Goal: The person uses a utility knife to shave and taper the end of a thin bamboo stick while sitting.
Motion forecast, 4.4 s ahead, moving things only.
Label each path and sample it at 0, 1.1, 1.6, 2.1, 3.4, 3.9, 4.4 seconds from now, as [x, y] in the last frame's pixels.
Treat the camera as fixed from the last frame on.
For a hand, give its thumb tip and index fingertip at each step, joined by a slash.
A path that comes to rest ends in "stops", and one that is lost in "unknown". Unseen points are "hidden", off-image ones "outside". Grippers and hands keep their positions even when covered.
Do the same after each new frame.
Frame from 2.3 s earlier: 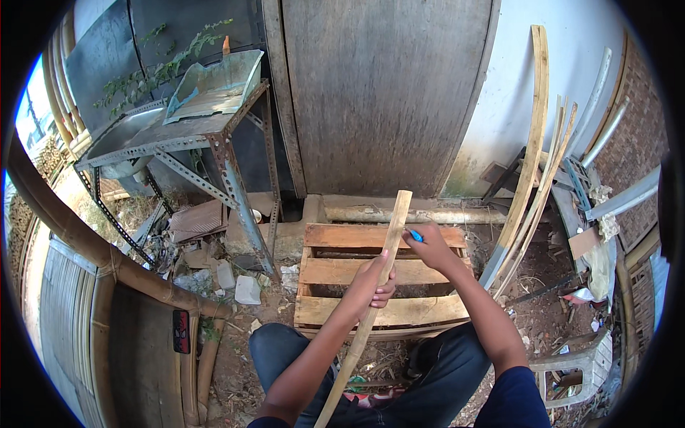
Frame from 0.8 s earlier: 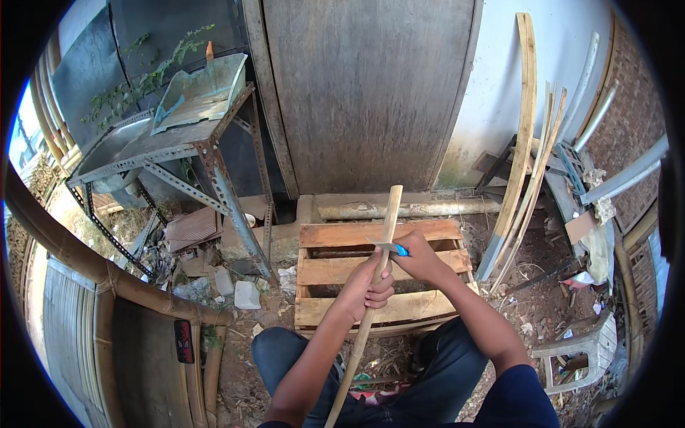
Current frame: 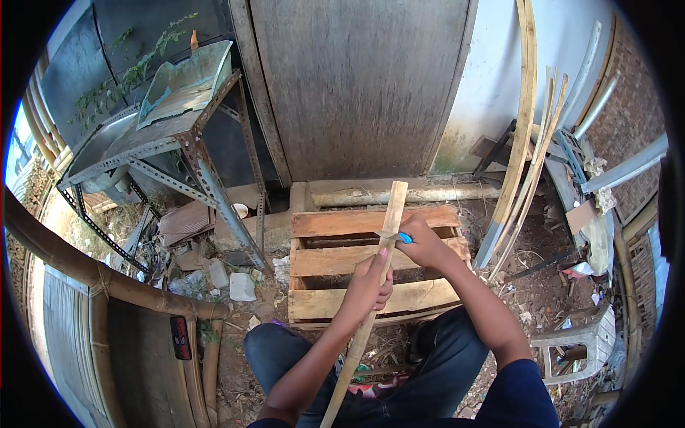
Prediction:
thin flat bamboo stick: [370, 310] [363, 309] [356, 306] [370, 316] [366, 316] [391, 328] [364, 312]
blue-handled knife: [400, 236] [388, 246] [381, 225] [457, 179] [400, 237] [433, 186] [389, 236]
left hand: [384, 249]/[388, 277] [367, 244]/[371, 274] [359, 239]/[361, 268] [380, 251]/[380, 284] [373, 251]/[368, 284] [404, 264]/[402, 298] [378, 249]/[381, 272]
right hand: [394, 241]/[405, 240] [386, 248]/[392, 249] [380, 215]/[386, 218] [451, 179]/[452, 191] [396, 239]/[408, 237] [428, 191]/[435, 196] [391, 239]/[398, 239]

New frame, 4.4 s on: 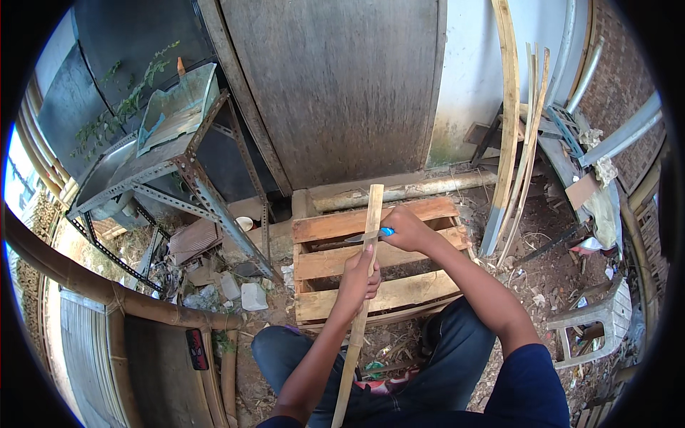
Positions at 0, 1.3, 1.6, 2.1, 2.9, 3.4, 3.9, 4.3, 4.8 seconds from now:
thin flat bamboo stick: [362, 307] [395, 321] [359, 306] [424, 341] [414, 338] [353, 304] [360, 314] [366, 306] [362, 306]
blue-handled knife: [382, 232] [424, 175] [391, 228] [434, 164] [412, 171] [388, 228] [388, 230] [418, 190] [383, 235]
left hand: [370, 246]/[376, 267] [410, 257]/[410, 286] [359, 238]/[369, 265] [447, 281]/[444, 310] [432, 273]/[428, 305] [352, 237]/[354, 266] [365, 247]/[362, 278] [373, 243]/[378, 272] [368, 245]/[376, 270]
right hand: [384, 235]/[391, 234] [412, 183]/[421, 194] [384, 228]/[397, 230] [421, 168]/[428, 181] [407, 180]/[415, 187] [381, 230]/[392, 231] [386, 221]/[390, 220] [411, 193]/[421, 200] [384, 223]/[390, 223]

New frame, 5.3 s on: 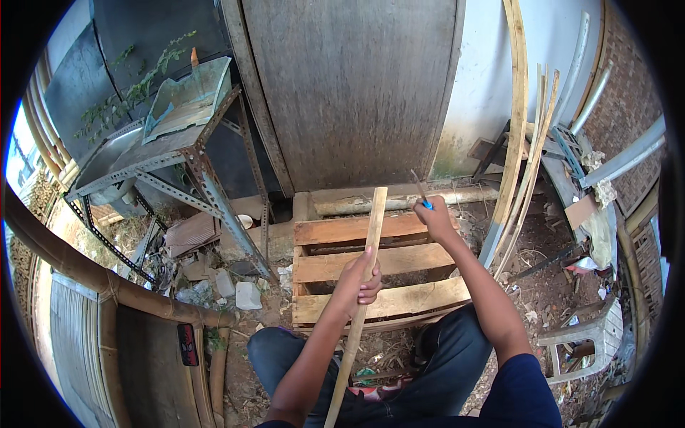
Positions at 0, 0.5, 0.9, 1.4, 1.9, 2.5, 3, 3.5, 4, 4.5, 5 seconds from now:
thin flat bamboo stick: [360, 310] [357, 313] [362, 313] [363, 317] [352, 309] [391, 328] [356, 312] [376, 322] [358, 315] [352, 312] [363, 314]
blue-handled knife: [426, 201] [387, 225] [418, 197] [400, 209] [398, 226] [430, 183] [382, 243] [422, 186] [382, 240] [413, 188] [417, 187]
left hand: [371, 248]/[378, 273] [378, 256]/[383, 280] [375, 251]/[381, 276] [385, 260]/[390, 287] [360, 244]/[367, 270] [416, 271]/[415, 297] [364, 249]/[372, 277] [395, 264]/[396, 293] [359, 249]/[366, 280] [358, 250]/[361, 281] [367, 252]/[375, 279]
right hand: [412, 206]/[422, 216] [389, 218]/[396, 222] [405, 205]/[415, 215] [389, 215]/[397, 219] [392, 223]/[401, 229] [418, 186]/[422, 198] [378, 247]/[383, 246] [414, 192]/[420, 203] [377, 241]/[385, 238] [401, 193]/[412, 206] [393, 196]/[400, 204]

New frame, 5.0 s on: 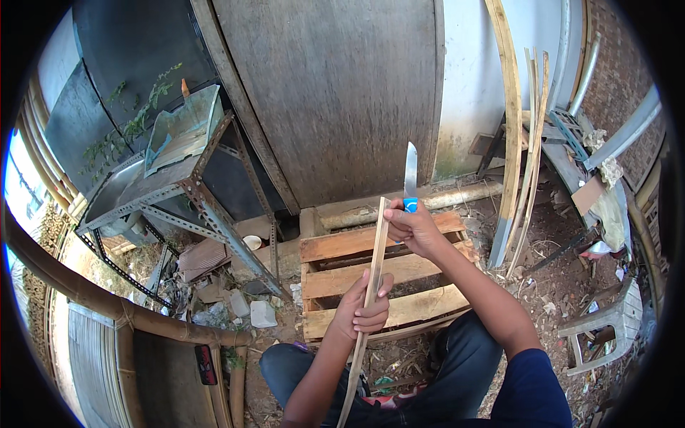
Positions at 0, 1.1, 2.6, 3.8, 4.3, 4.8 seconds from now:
blue-handled knife: [410, 198] [405, 207] [382, 253] [386, 211] [392, 215] [404, 203]
left hand: [365, 268]/[374, 294] [372, 268]/[388, 275] [354, 260]/[365, 278] [367, 269]/[378, 294] [350, 259]/[363, 283] [367, 262]/[381, 286]
right hand: [386, 210]/[394, 216] [393, 213]/[393, 221] [379, 259]/[387, 259] [388, 221]/[396, 229] [381, 217]/[381, 229] [384, 212]/[385, 218]

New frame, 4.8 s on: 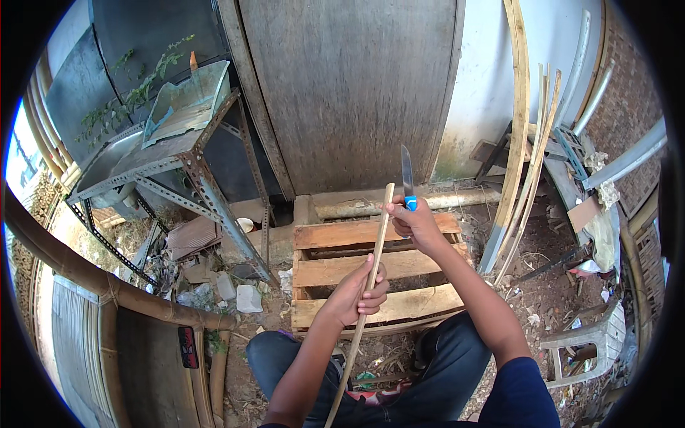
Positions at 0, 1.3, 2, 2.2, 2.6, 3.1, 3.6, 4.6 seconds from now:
thin flat bamboo stick: [362, 316] [352, 313] [365, 323] [398, 333] [360, 316] [425, 346] [355, 314] [353, 313]
blue-handled knife: [410, 198] [374, 239] [403, 208] [426, 193] [387, 240] [429, 185] [380, 238] [380, 239]
left hand: [368, 253]/[380, 279] [360, 255]/[366, 278] [374, 262]/[380, 292] [408, 273]/[410, 304] [365, 254]/[374, 281] [448, 296]/[443, 321] [369, 255]/[373, 278] [363, 255]/[370, 280]
right hand: [389, 205]/[389, 211] [378, 229]/[386, 232] [392, 214]/[402, 220] [416, 196]/[425, 207] [383, 243]/[393, 242] [419, 190]/[423, 202] [378, 243]/[388, 243] [378, 230]/[389, 233]

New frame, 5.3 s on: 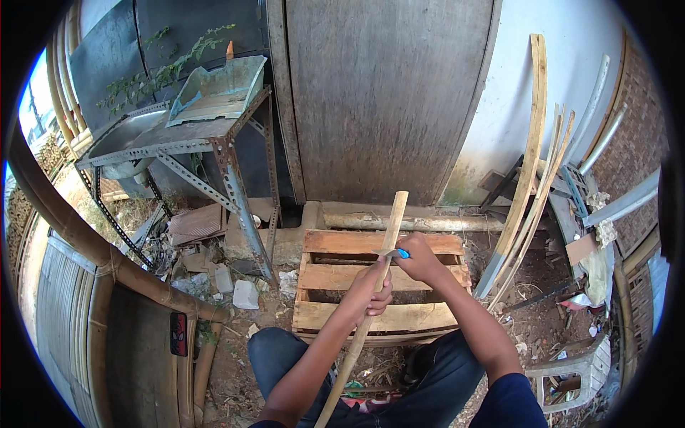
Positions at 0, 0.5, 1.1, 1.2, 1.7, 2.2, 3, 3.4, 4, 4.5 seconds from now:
thin flat bamboo stick: [367, 318] [384, 328] [370, 320] [372, 321] [387, 331] [374, 320] [371, 323] [376, 325] [363, 315] [382, 312]
blue-handled knife: [398, 253] [437, 215] [419, 233] [406, 249] [421, 209] [441, 217] [414, 247] [422, 224] [414, 225] [458, 204]
left hand: [380, 257]/[386, 284] [399, 269]/[401, 297] [384, 260]/[391, 288] [383, 261]/[390, 289] [412, 281]/[412, 307] [398, 263]/[398, 286] [390, 262]/[393, 287] [395, 266]/[397, 290] [385, 261]/[384, 278] [399, 286]/[401, 290]
right hand: [394, 256]/[401, 256] [426, 215]/[437, 224] [410, 234]/[420, 244] [400, 250]/[410, 253] [419, 221]/[424, 228] [428, 220]/[439, 232] [404, 252]/[411, 254] [412, 227]/[416, 234] [395, 231]/[398, 239] [441, 200]/[435, 208]

